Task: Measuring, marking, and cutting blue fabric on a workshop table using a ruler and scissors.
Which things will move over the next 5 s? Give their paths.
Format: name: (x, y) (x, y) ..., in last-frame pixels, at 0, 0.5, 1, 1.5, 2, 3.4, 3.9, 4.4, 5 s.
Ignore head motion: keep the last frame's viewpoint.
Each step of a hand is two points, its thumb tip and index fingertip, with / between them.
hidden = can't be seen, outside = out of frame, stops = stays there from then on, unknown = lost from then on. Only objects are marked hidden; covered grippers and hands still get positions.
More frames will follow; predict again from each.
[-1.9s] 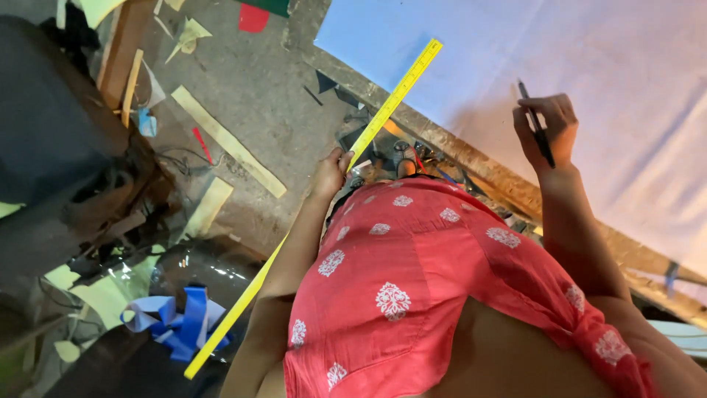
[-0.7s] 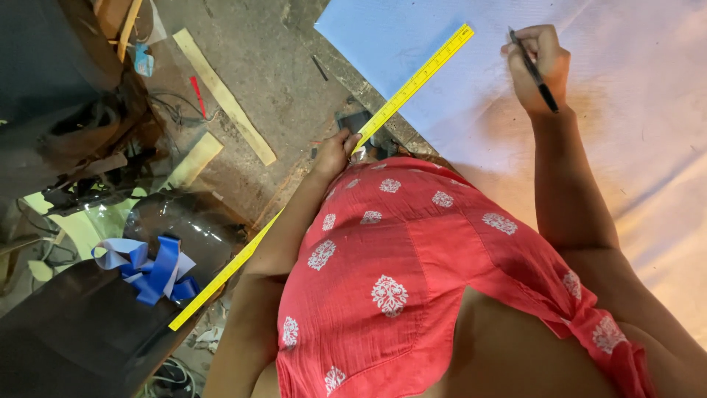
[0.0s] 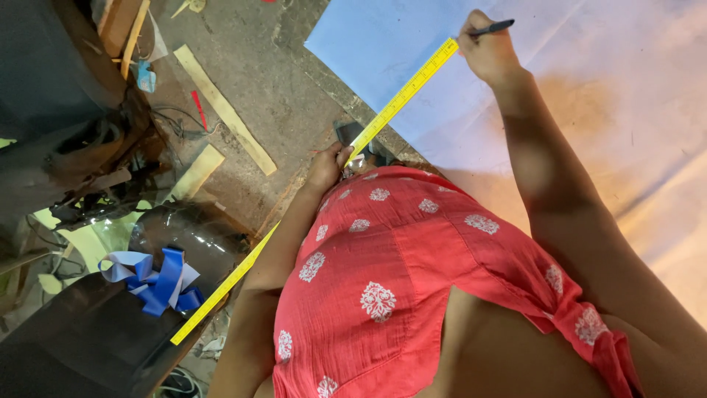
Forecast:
long yellow ruler: (316, 186) (324, 171) (371, 134) (366, 124) (372, 122) (378, 117) (385, 114) (389, 101) (254, 96)
black pen: (486, 30) (501, 123) (436, 86) (485, 24) (481, 31) hidden hidden hidden (465, 161)
left hand: (350, 147)/(347, 159) (365, 130)/(356, 143) (369, 127)/(349, 132) (351, 131)/(339, 146) (359, 131)/(351, 142) (372, 127)/(359, 137) (374, 129)/(360, 138) (374, 126)/(362, 133) (113, 2)/(137, 35)
right hand: (465, 33)/(464, 39) (483, 97)/(478, 90) (420, 75)/(432, 40) (469, 10)/outside (468, 13)/(483, 8) unknown

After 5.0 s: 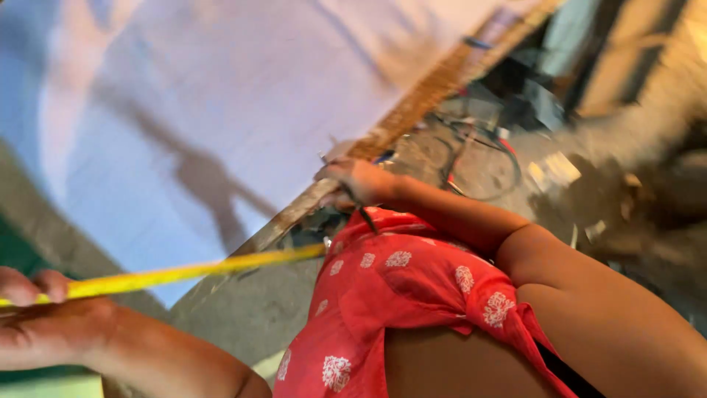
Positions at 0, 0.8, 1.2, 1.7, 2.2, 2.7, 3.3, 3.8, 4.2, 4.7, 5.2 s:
long yellow ruler: (144, 280) (203, 171) (460, 143) (446, 119) (437, 118) (429, 111) (430, 114) (439, 56) (429, 56) (418, 48) (438, 49)
black pen: (356, 201) (496, 173) (550, 163) (581, 137) (587, 68) (290, 77) (621, 141) (604, 76) (604, 75) outside (410, 24)
left hand: outside/(21, 310) (49, 217)/outside (317, 120)/(278, 110) (321, 107)/(279, 99) (331, 110)/(283, 98) (339, 111)/(295, 99) (329, 107)/(284, 98) (327, 48)/(281, 36) (325, 43)/(279, 35) (328, 41)/(280, 29) (334, 37)/(287, 27)
right hand: (328, 209)/(318, 177) (331, 168)/(331, 155) (538, 156)/(542, 146) (568, 135)/(575, 126) (558, 63)/(548, 56) (279, 78)/(274, 82) (606, 131)/(597, 129) (581, 73)/(594, 64) (579, 75)/(592, 68) outside (396, 26)/(409, 36)

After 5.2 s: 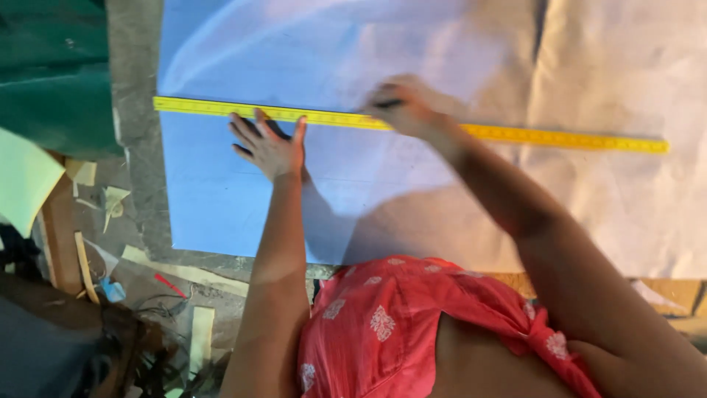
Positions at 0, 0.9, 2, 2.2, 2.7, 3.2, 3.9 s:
long yellow ruler: (413, 125) (421, 64) (422, 54) (425, 53) (421, 85) (454, 211) (698, 279)
black pen: (383, 105) (579, 99) (372, 39) (550, 60) (506, 81) (522, 217) hidden
left hand: (305, 117)/(255, 108) (291, 57)/(239, 46) (295, 46)/(243, 36) (293, 45)/(242, 33) (369, 211)/(353, 190) (394, 256)/(373, 229) (436, 284)/(431, 266)
right hand: (368, 107)/(382, 115) (569, 93)/(572, 86) (354, 34)/(372, 41) (525, 55)/(527, 60) (501, 101)/(505, 85) (511, 233)/(526, 223) (642, 282)/(644, 289)

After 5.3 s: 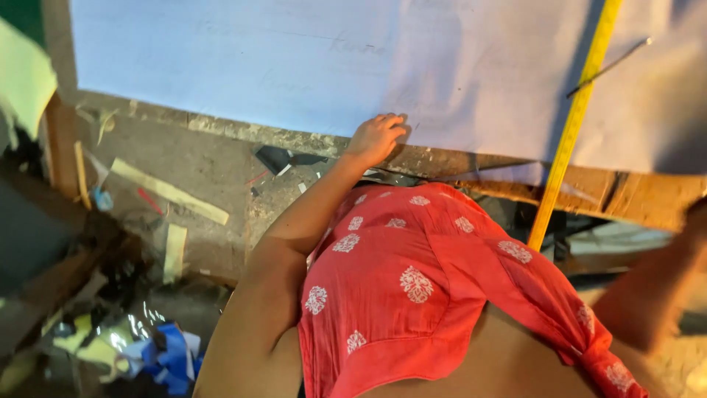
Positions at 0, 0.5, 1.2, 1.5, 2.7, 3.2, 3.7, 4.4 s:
large black-handled scissors: hidden (420, 208) (410, 195) (413, 172) (404, 112) (419, 70) (433, 7) outside
left hand: (394, 140)/(402, 134) (390, 146)/(401, 137) (388, 146)/(401, 133) (400, 142)/(402, 136) (386, 143)/(387, 141) (383, 139)/(381, 139) (383, 133)/(384, 133) (373, 132)/(376, 133)

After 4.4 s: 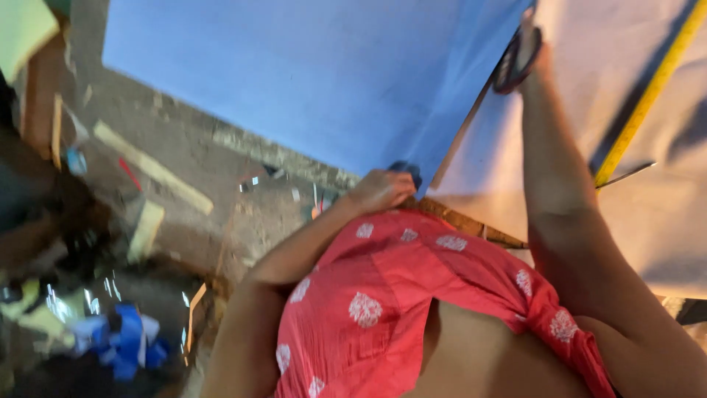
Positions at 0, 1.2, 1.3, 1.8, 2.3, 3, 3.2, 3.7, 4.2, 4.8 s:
large black-handled scissors: (523, 44) (470, 167) (468, 169) (446, 158) (412, 144) (358, 118) (347, 112) (310, 94) (294, 80) (286, 84)
large blue fabric sheet: (320, 61) (363, 108) (364, 109) (370, 105) (378, 101) outside stops
blue fabric strip: hidden hidden hidden hidden hidden (294, 123) (288, 123) (290, 123) (268, 111) (268, 111)
left hand: (409, 192)/(412, 194) (430, 177)/(423, 172) (431, 177)/(424, 173) (432, 182)/(428, 174) (426, 195)/(425, 186) (417, 211)/(413, 206) (412, 211)/(410, 210) (415, 221)/(414, 218) (352, 157)/(351, 154) (329, 153)/(333, 122)
right hand: (528, 9)/(516, 44) (453, 177)/(464, 176) (453, 178)/(463, 178) (430, 164)/(444, 172) (394, 145)/(411, 150) (341, 125)/(357, 130) (328, 119)/(347, 124) (287, 101)/(311, 106) (273, 87)/(302, 93) (273, 82)/(286, 83)

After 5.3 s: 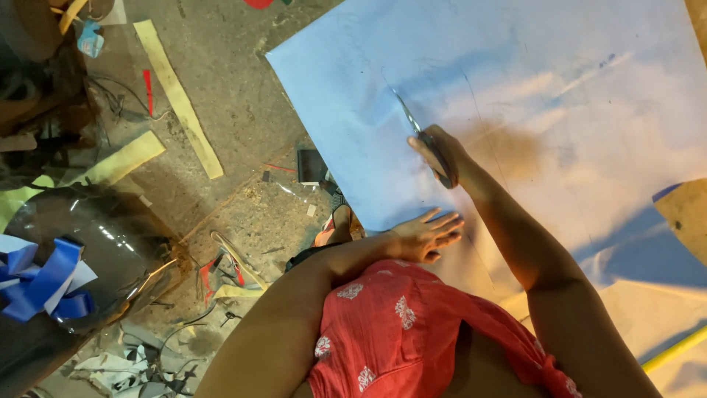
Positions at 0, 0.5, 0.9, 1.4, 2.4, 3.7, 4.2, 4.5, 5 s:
large black-handled scissors: (424, 137) (377, 50) (396, 44) (552, 321) (548, 369) (552, 347) (601, 397) outside outside
blue fabric strip: (370, 160) (370, 160) (370, 160) (398, 177) (412, 176) (472, 268) (485, 281) (481, 322) (471, 299)
left hand: (437, 258)/(459, 236) (449, 264)/(469, 238) (445, 261)/(466, 234) (456, 281)/(484, 240) (455, 275)/(493, 245) (467, 382)/(471, 347) (478, 397)/(477, 369) outside (483, 376)/(494, 358)
right hand: (408, 134)/(421, 140) (356, 44)/(376, 61) (379, 38)/(395, 55) (533, 323)/(552, 316) (542, 364)/(534, 364) (515, 353)/(531, 344) (569, 379)/(566, 384) outside (509, 383)/(555, 382)

